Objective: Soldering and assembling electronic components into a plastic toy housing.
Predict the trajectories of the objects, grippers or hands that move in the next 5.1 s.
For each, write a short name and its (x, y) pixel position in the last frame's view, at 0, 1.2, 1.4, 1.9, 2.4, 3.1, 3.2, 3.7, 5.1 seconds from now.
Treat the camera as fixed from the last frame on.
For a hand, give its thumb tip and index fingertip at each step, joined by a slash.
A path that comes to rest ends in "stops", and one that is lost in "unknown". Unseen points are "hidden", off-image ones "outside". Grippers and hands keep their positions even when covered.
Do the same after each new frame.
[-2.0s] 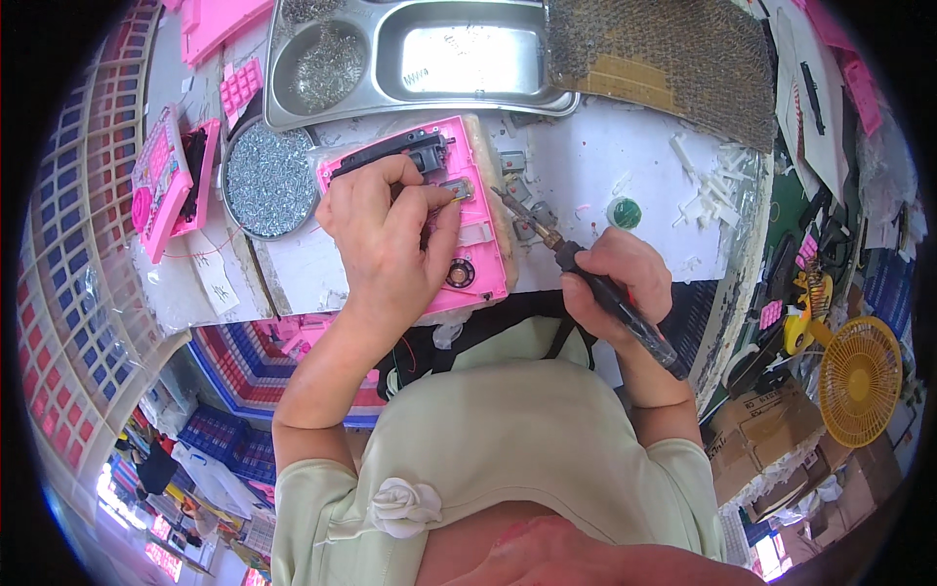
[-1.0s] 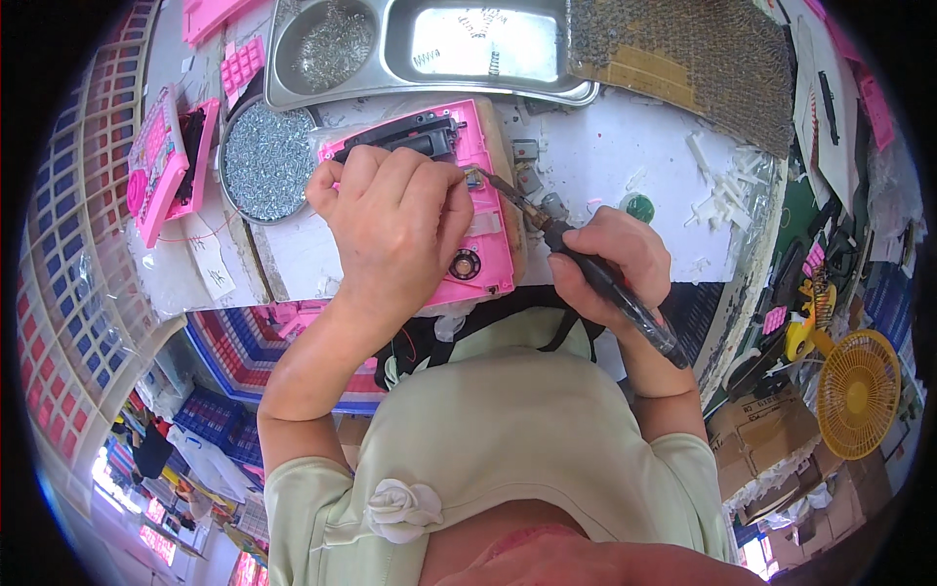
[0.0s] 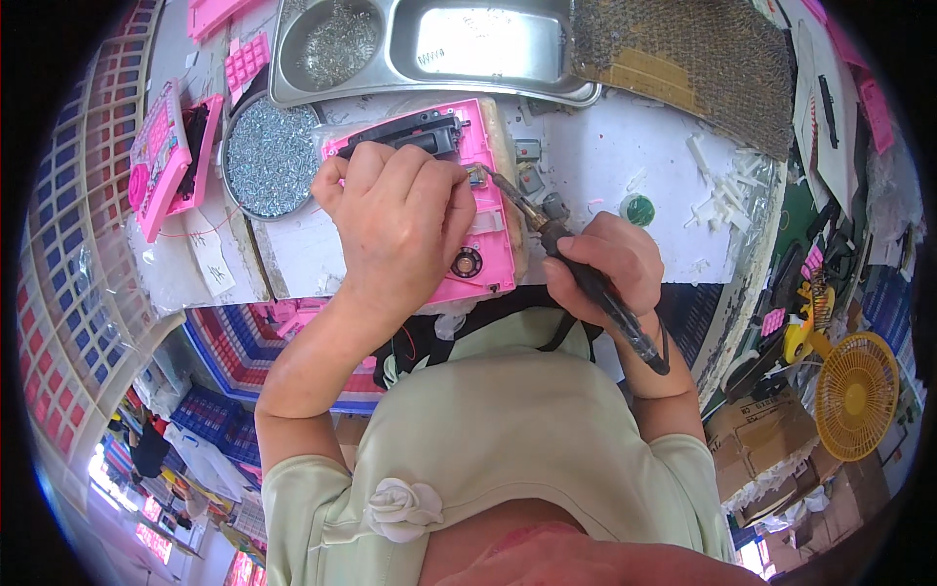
black soldering iron: (572, 255) (575, 257) (585, 258) (587, 255) (584, 237) (469, 181) (469, 183) (537, 218) (522, 252)
thin yellow wire: (470, 170) (470, 168) (470, 168) (450, 182) stops
thin red wire: hidden hidden hidden hidden (381, 174) (413, 175) (411, 176) (407, 174) (399, 178)
left hand: (454, 184)/(453, 180) (454, 184)/(453, 180) (457, 182)/(452, 183) (461, 198)/(452, 168) (368, 185)/(366, 168) (408, 190)/(400, 185) (403, 188)/(395, 182) (406, 182)/(392, 184) (406, 177)/(391, 179)
right hand: (546, 254)/(568, 236) (547, 255)/(564, 247) (552, 258)/(570, 248) (558, 253)/(581, 240) (551, 244)/(581, 220) (446, 194)/(426, 149) (448, 199)/(425, 159) (498, 226)/(500, 196) (503, 243)/(492, 237)

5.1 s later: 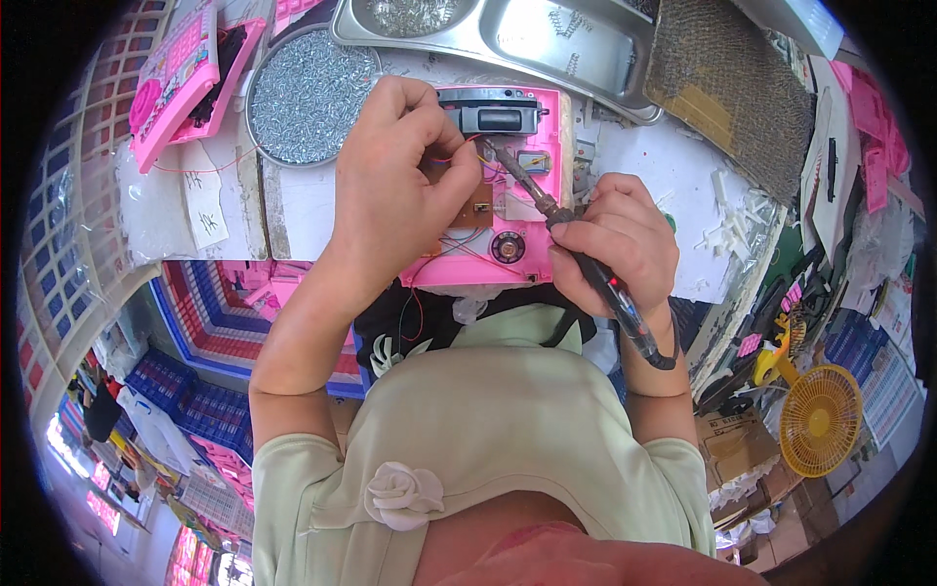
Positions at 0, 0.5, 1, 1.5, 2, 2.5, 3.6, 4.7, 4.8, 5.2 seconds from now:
black soldering iron: (577, 246) (581, 239) (578, 241) (575, 234) (580, 228) (599, 243) (676, 256) (585, 194) (569, 185) (576, 188)
thin white wire: (463, 242) (463, 242) (463, 242) (463, 242) (463, 242) (463, 242) hidden (515, 196) stops
left hand: (464, 149)/(449, 147) (466, 147)/(448, 146) (462, 142)/(450, 137) (461, 143)/(449, 136) (462, 143)/(450, 136) (465, 146)/(450, 139) (517, 198)/(531, 186) (493, 198)/(490, 186) (497, 198)/(492, 185) (500, 203)/(501, 193)
right hand: (553, 234)/(558, 227) (555, 231)/(562, 218) (552, 232)/(558, 219) (549, 226)/(556, 212) (550, 221)/(560, 206) (568, 235)/(583, 222) (651, 246)/(679, 232) (545, 210)/(573, 162) (526, 207)/(550, 153) (539, 202)/(569, 161)

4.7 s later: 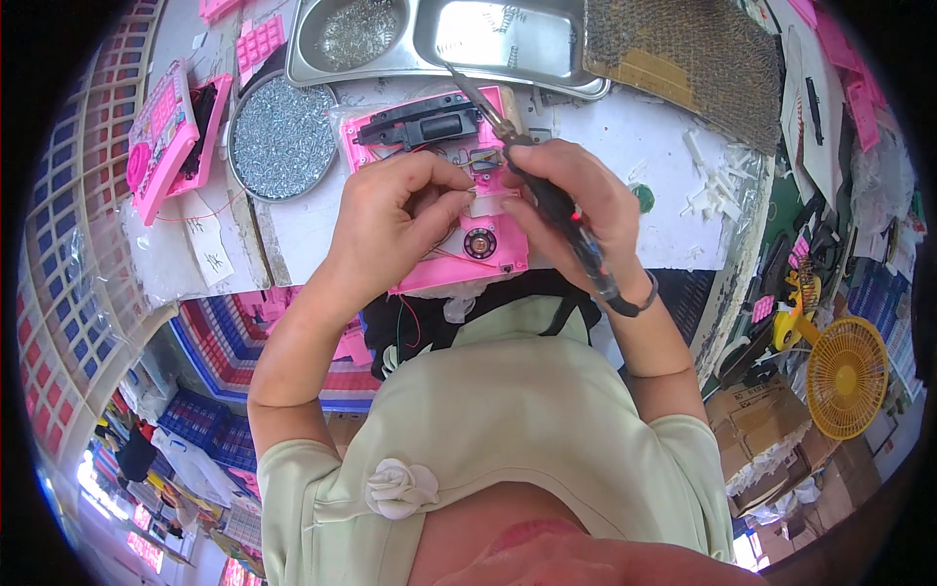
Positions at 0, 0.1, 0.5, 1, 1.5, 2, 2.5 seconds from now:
black soldering iron: (539, 179) (522, 173) (530, 175) (611, 258) (594, 250) (591, 250) (611, 256)
thin white wire: (477, 193) (475, 194) (481, 200) (470, 227) stops
left hand: (461, 200)/(456, 189) (464, 199)/(457, 187) (466, 202)/(464, 194) (455, 226)/(459, 214) stops
right hand: (507, 202)/(517, 150) (489, 202)/(492, 147) (501, 195)/(511, 150) (585, 259)/(581, 244) (565, 255)/(558, 237) (560, 255)/(555, 239) (586, 262)/(583, 237)

